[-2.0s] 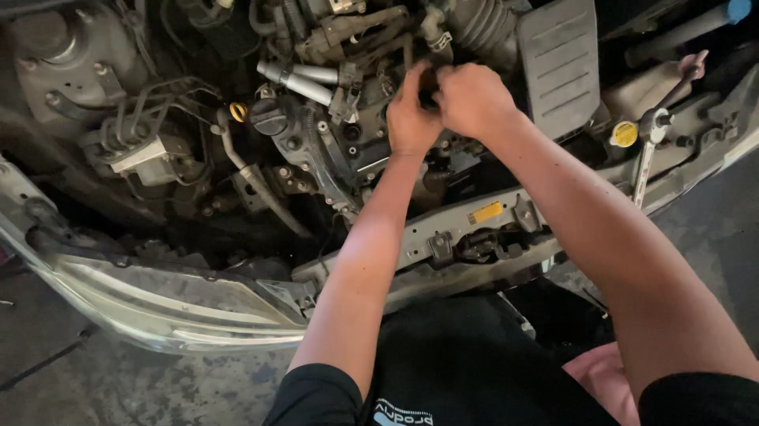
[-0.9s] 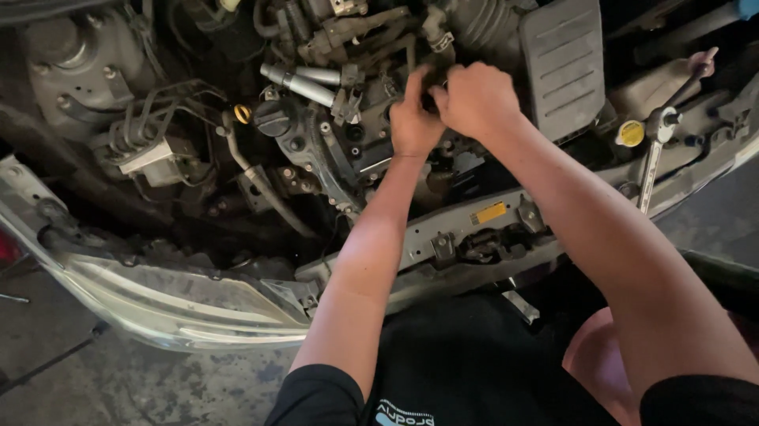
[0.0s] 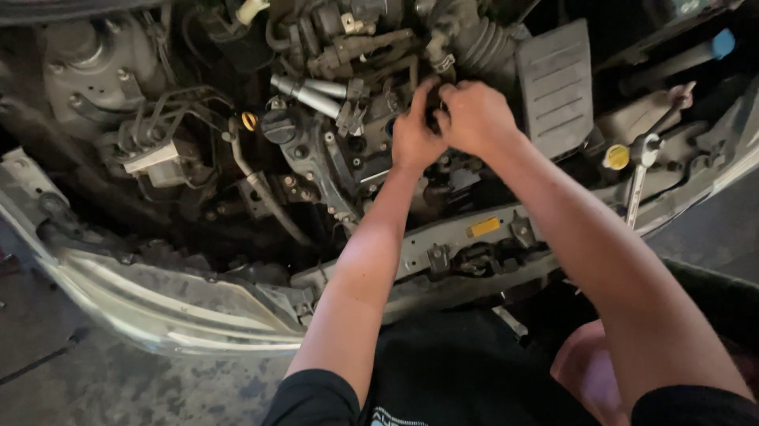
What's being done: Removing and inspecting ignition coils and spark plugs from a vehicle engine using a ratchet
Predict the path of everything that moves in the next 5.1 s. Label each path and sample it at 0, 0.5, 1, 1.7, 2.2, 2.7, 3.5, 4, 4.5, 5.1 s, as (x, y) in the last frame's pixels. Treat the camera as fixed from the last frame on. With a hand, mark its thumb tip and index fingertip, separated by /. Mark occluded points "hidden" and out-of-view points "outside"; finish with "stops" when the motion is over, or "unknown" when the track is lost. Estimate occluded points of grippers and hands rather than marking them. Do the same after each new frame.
left hand: (446, 116)/(432, 79) (439, 116)/(431, 77) (430, 113)/(431, 76) (440, 112)/(427, 81) (435, 114)/(429, 73) (439, 118)/(426, 74) (442, 106)/(426, 74) (443, 117)/(429, 72) (444, 120)/(426, 77) (435, 110)/(419, 79)
right hand: (438, 110)/(446, 94) (435, 113)/(447, 94) (435, 116)/(447, 102) (437, 112)/(425, 92) (441, 109)/(432, 112) (431, 112)/(430, 113) (438, 109)/(446, 104) (437, 119)/(445, 109) (433, 120)/(427, 111) (429, 109)/(442, 82)

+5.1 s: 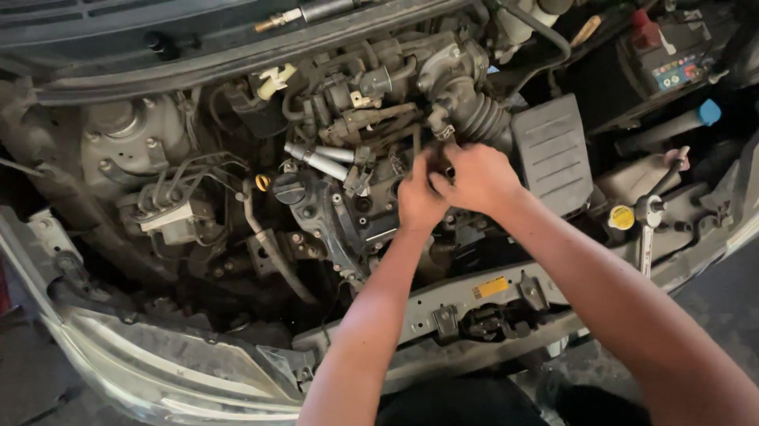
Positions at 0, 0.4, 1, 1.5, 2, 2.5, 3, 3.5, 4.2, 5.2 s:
left hand: (443, 177)/(427, 150) (445, 180)/(427, 149) (455, 189)/(431, 146) (449, 183)/(431, 149) (442, 179)/(427, 148) (442, 179)/(424, 143) (452, 189)/(433, 150) (447, 188)/(431, 149) (454, 182)/(426, 151) (439, 177)/(419, 144)
right hand: (437, 176)/(449, 152) (440, 180)/(438, 167) (450, 189)/(450, 180) (449, 184)/(430, 174) (438, 185)/(446, 164) (438, 180)/(451, 175) (452, 179)/(439, 182) (441, 181)/(429, 171) (457, 192)/(456, 176) (443, 181)/(428, 165)

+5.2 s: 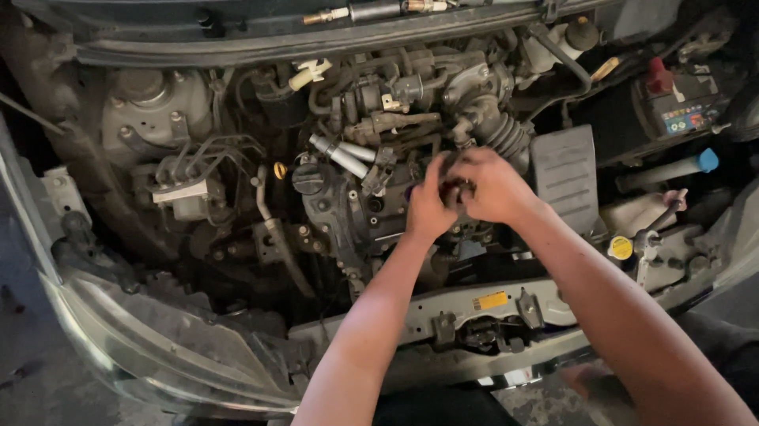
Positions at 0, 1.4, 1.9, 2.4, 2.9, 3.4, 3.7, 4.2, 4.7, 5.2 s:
long metal spark plug socket wrench: (458, 189) (457, 186) (452, 188) (465, 186) (490, 184) (537, 206) (544, 228) (578, 251) (590, 262) (551, 262)
short chrome deep socket: hidden hidden (459, 184) (479, 187) (523, 186) (585, 223) (591, 249) (627, 276) (641, 288) (612, 278)
left hand: (456, 187)/(442, 153) (458, 192)/(445, 164) (457, 193)/(443, 171) (446, 197)/(435, 172) (444, 194)/(451, 166) (444, 209)/(463, 181) (462, 209)/(469, 183) (461, 221)/(448, 215) (473, 217)/(467, 224) (515, 200)/(499, 218)
right hand: (459, 191)/(447, 174) (458, 190)/(465, 176) (459, 189)/(460, 174) (475, 192)/(467, 180) (536, 193)/(540, 183) (600, 232)/(611, 229) (608, 259)/(616, 253) (641, 289)/(651, 283) (655, 303)/(664, 298) (632, 291)/(641, 281)

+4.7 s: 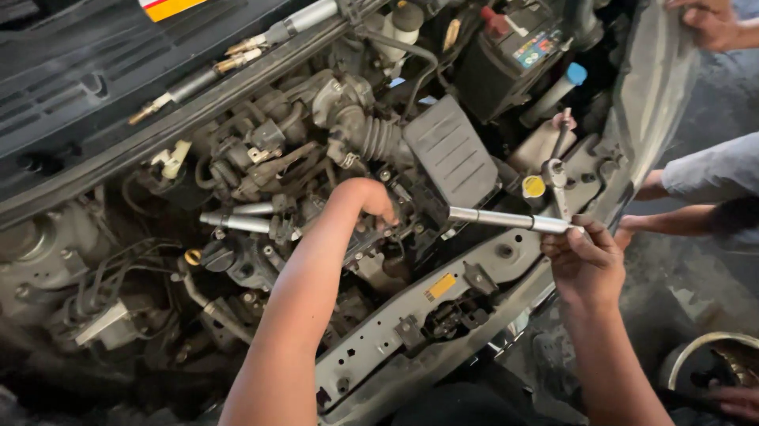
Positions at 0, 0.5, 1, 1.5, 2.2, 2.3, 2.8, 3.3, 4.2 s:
long metal spark plug socket wrench: (504, 219) (468, 236) (371, 196) (367, 201) (356, 205) (356, 209) hidden hidden (373, 194)
short chrome deep socket: (554, 225) (519, 230) (367, 198) hidden hidden hidden hidden hidden (370, 185)
left hand: (394, 219)/(394, 227) (402, 200)/(401, 220) (375, 201)/(368, 187) (370, 204)/(365, 190) (367, 205)/(356, 190) (368, 206)/(353, 186) (375, 207)/(343, 179) (364, 205)/(337, 184) (373, 204)/(363, 189)
right hand: (570, 233)/(575, 226) (541, 234)/(546, 222) (377, 193)/(370, 187) (368, 199)/(372, 188) (362, 201)/(369, 185) (362, 205)/(357, 196) (366, 207)/(358, 206) (359, 208)/(362, 192) (372, 190)/(381, 181)

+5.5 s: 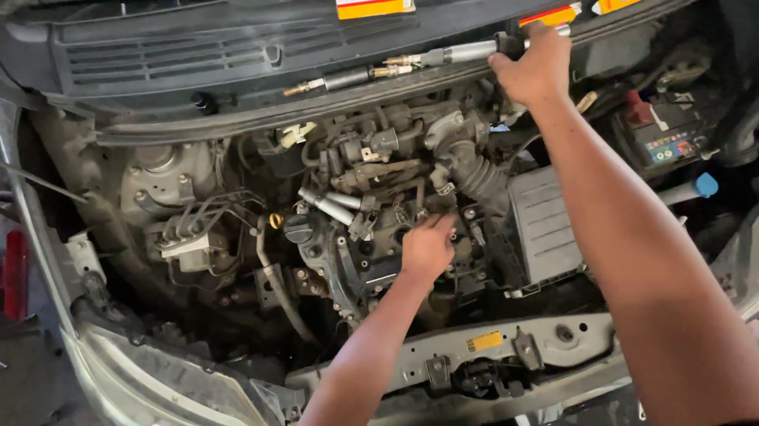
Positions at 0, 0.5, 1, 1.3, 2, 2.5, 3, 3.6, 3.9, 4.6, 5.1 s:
long metal spark plug socket wrench: hidden (422, 210) (298, 145) (226, 90) (222, 98) (233, 100) (231, 100) stops
ignition coil with silver shaft and black head: (472, 51) (506, 35) (524, 79) (494, 196) (446, 222) (441, 221) (463, 211) (514, 246) (514, 255) (537, 103) (475, 83)
spark plug with white insulator: hidden hidden hidden hidden hidden hidden hidden (441, 261) (442, 268) (316, 204) (318, 90)
left hand: (443, 236)/(453, 223) (402, 194)/(402, 184) (253, 136)/(258, 133) (177, 88)/(176, 87) (176, 99)/(178, 107) (199, 98)/(198, 123) (201, 106)/(183, 112) (464, 275)/(452, 246) (463, 278)/(453, 258) (318, 211)/(319, 196) (312, 99)/(319, 82)
right hand: (493, 53)/(522, 35) (522, 40)/(535, 47) (537, 84)/(553, 84) (514, 179)/(516, 157) (454, 236)/(445, 230) (447, 234)/(452, 222) (472, 215)/(476, 196) (564, 244)/(564, 240) (554, 246)/(547, 241) (584, 78)/(575, 79) (511, 50)/(513, 76)

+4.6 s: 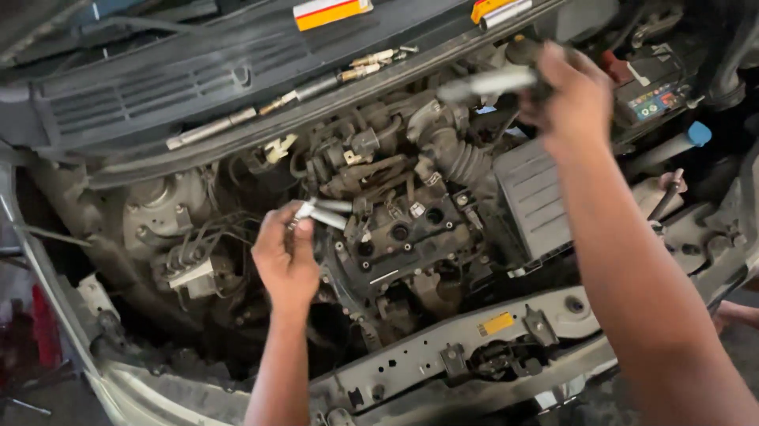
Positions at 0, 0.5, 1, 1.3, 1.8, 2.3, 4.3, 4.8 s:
ignition coil with silver shaft and black head: (500, 82) (439, 72) (443, 144) (449, 126) (425, 59) (416, 44) (423, 48) (423, 48)
spark plug with white insulator: (300, 214) (289, 105) (286, 100) (283, 101) (284, 100) (284, 98) (273, 104) (273, 104)
left hand: (303, 221)/(304, 206) (286, 113)/(289, 96) (285, 109)/(279, 98) (280, 110)/(276, 96) (286, 118)/(278, 100) (288, 123)/(282, 103) (412, 93)/(414, 69) (422, 101)/(425, 74)
right hand: (545, 49)/(537, 52) (471, 33)/(478, 58) (473, 108)/(472, 121) (480, 94)/(482, 113) (458, 18)/(455, 45) (429, 37)/outside unknown

